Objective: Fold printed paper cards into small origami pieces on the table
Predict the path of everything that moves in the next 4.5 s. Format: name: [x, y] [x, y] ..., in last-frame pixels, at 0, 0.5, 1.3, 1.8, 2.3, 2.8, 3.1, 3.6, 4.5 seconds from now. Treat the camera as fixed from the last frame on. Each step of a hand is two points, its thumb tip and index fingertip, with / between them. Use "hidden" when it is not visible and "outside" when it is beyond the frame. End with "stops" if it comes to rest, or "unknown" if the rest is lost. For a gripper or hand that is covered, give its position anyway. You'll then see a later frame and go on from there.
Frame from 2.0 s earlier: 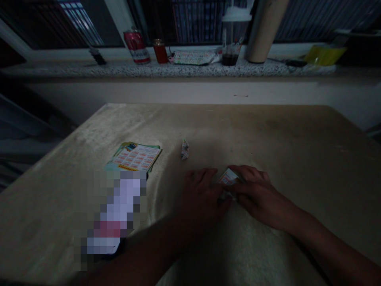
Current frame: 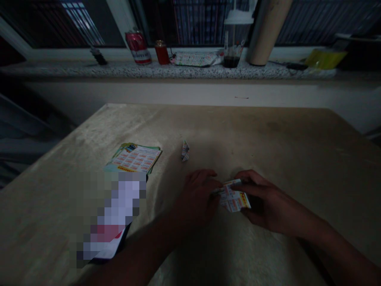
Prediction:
printed calendar paper card: [235, 196] [230, 182] [238, 215] [231, 186] [236, 181] [235, 181] [233, 183] stops
left hand: [216, 196]/[223, 188] [221, 191]/[223, 185] [224, 206]/[235, 202] [227, 197]/[224, 196] [228, 187]/[214, 196] [228, 188]/[208, 195] [235, 196]/[207, 184] [235, 197]/[207, 188] [239, 202]/[217, 181]
right hand: [248, 210]/[227, 190] [240, 193]/[237, 170] [262, 208]/[246, 207] [242, 198]/[246, 202] [244, 189]/[251, 201] [244, 190]/[252, 201] [241, 191]/[249, 201] [238, 195]/[247, 186] [237, 196]/[241, 189]

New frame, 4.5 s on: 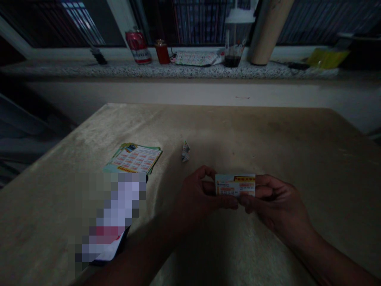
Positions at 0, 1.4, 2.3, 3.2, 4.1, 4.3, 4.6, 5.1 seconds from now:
printed calendar paper card: [235, 186] [225, 204] [222, 196] [220, 195] stops
left hand: [240, 203]/[218, 182] [218, 219]/[228, 212] [214, 197]/[211, 201] [215, 197]/[211, 199] [225, 203]/[218, 193] [229, 204]/[216, 194] [226, 205]/[217, 195] [211, 204]/[209, 205]
right hand: [239, 197]/[243, 190] [231, 203]/[225, 198] [234, 203]/[226, 197] [230, 203]/[224, 197] [234, 203]/[215, 198] stops

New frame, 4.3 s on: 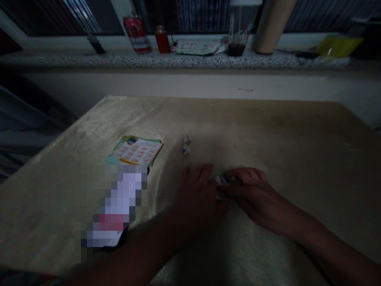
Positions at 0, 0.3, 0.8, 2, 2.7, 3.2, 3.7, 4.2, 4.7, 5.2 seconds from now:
printed calendar paper card: [221, 185] [221, 185] [220, 186] [227, 184] [230, 188] [228, 177] [232, 185] [225, 194] stops
left hand: [229, 196]/[217, 187] [227, 197]/[218, 188] [211, 195]/[210, 197] [216, 183]/[218, 184] [223, 187]/[218, 194] [201, 172]/[202, 177] [218, 181]/[224, 181] [215, 194]/[220, 193] [220, 205]/[220, 196] [220, 203]/[218, 198]
right hand: [235, 195]/[216, 190] [233, 197]/[216, 190] [233, 196]/[216, 189] [242, 188]/[236, 185] [237, 192]/[238, 196] [249, 185]/[248, 187] [244, 180]/[243, 170] [231, 194]/[227, 192] [232, 205]/[229, 197] [233, 197]/[229, 198]

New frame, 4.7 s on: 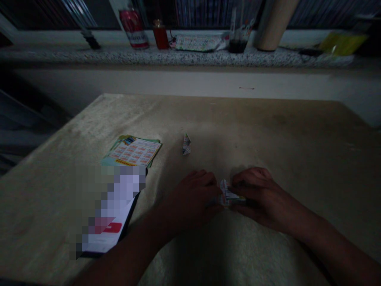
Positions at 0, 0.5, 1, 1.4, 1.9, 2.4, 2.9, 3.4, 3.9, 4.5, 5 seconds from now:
printed calendar paper card: [226, 195] [225, 193] [225, 194] [224, 194] [226, 195] [224, 194] [228, 184] [234, 179] [237, 185] stops
left hand: [221, 208]/[222, 198] [222, 205]/[219, 200] [219, 194]/[215, 195] [221, 195]/[213, 195] [208, 197]/[205, 198] [203, 197]/[209, 184] [220, 190]/[219, 170] [219, 183]/[207, 172] [227, 193]/[218, 182] [233, 194]/[220, 173] [235, 197]/[227, 180]
right hand: [233, 208]/[230, 200] [235, 200]/[230, 200] [230, 194]/[231, 195] [227, 196]/[231, 194] [241, 195]/[233, 191] [241, 197]/[233, 189] [241, 191]/[242, 187] [250, 185]/[253, 184] [236, 194]/[239, 179] [237, 194]/[247, 187] [238, 196]/[239, 179]

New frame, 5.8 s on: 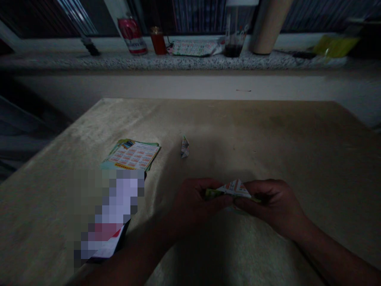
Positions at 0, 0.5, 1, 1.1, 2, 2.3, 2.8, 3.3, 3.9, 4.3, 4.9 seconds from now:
printed calendar paper card: [235, 191] [233, 190] [235, 192] [235, 191] [241, 186] [245, 183] [245, 185] [243, 188] [242, 188] [226, 184] [221, 188]
left hand: [232, 200]/[231, 195] [227, 196]/[228, 196] [230, 197]/[234, 200] [230, 197]/[234, 200] [227, 191]/[219, 173] [216, 185]/[222, 185] [222, 187]/[223, 184] [225, 193]/[223, 202] [226, 194]/[227, 204] [231, 195]/[230, 187] [228, 192]/[219, 205]
right hand: [235, 202]/[235, 204] [233, 195]/[232, 202] [234, 197]/[237, 209] [234, 196]/[237, 209] [236, 194]/[241, 187] [241, 192]/[249, 182] [241, 191]/[250, 181] [238, 197]/[247, 186] [237, 199]/[239, 179] [239, 193]/[243, 168] [240, 193]/[235, 190]

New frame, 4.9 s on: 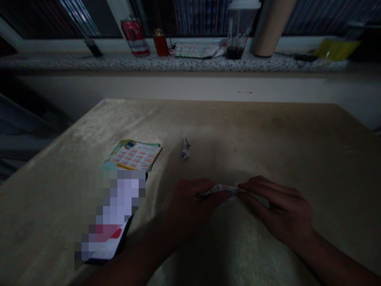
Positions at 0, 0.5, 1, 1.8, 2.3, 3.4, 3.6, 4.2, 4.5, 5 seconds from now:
printed calendar paper card: [223, 190] [225, 198] [228, 190] [226, 193] [231, 187] [225, 206] [232, 208] [226, 198] [224, 198] [223, 195]
left hand: [229, 193]/[220, 207] [233, 203]/[233, 203] [230, 196]/[230, 186] [236, 203]/[237, 205] [233, 199]/[234, 188] [228, 201]/[226, 188] [235, 208]/[230, 192] [208, 206]/[211, 199] [211, 206]/[212, 203] [213, 208]/[216, 207]
right hand: [242, 195]/[236, 192] [244, 202]/[245, 215] [246, 190]/[250, 208] [239, 199]/[244, 217] [242, 196]/[244, 215] [238, 202]/[226, 195] [234, 204]/[228, 205] [236, 200]/[238, 196] [236, 215]/[231, 210] [236, 213]/[229, 212]

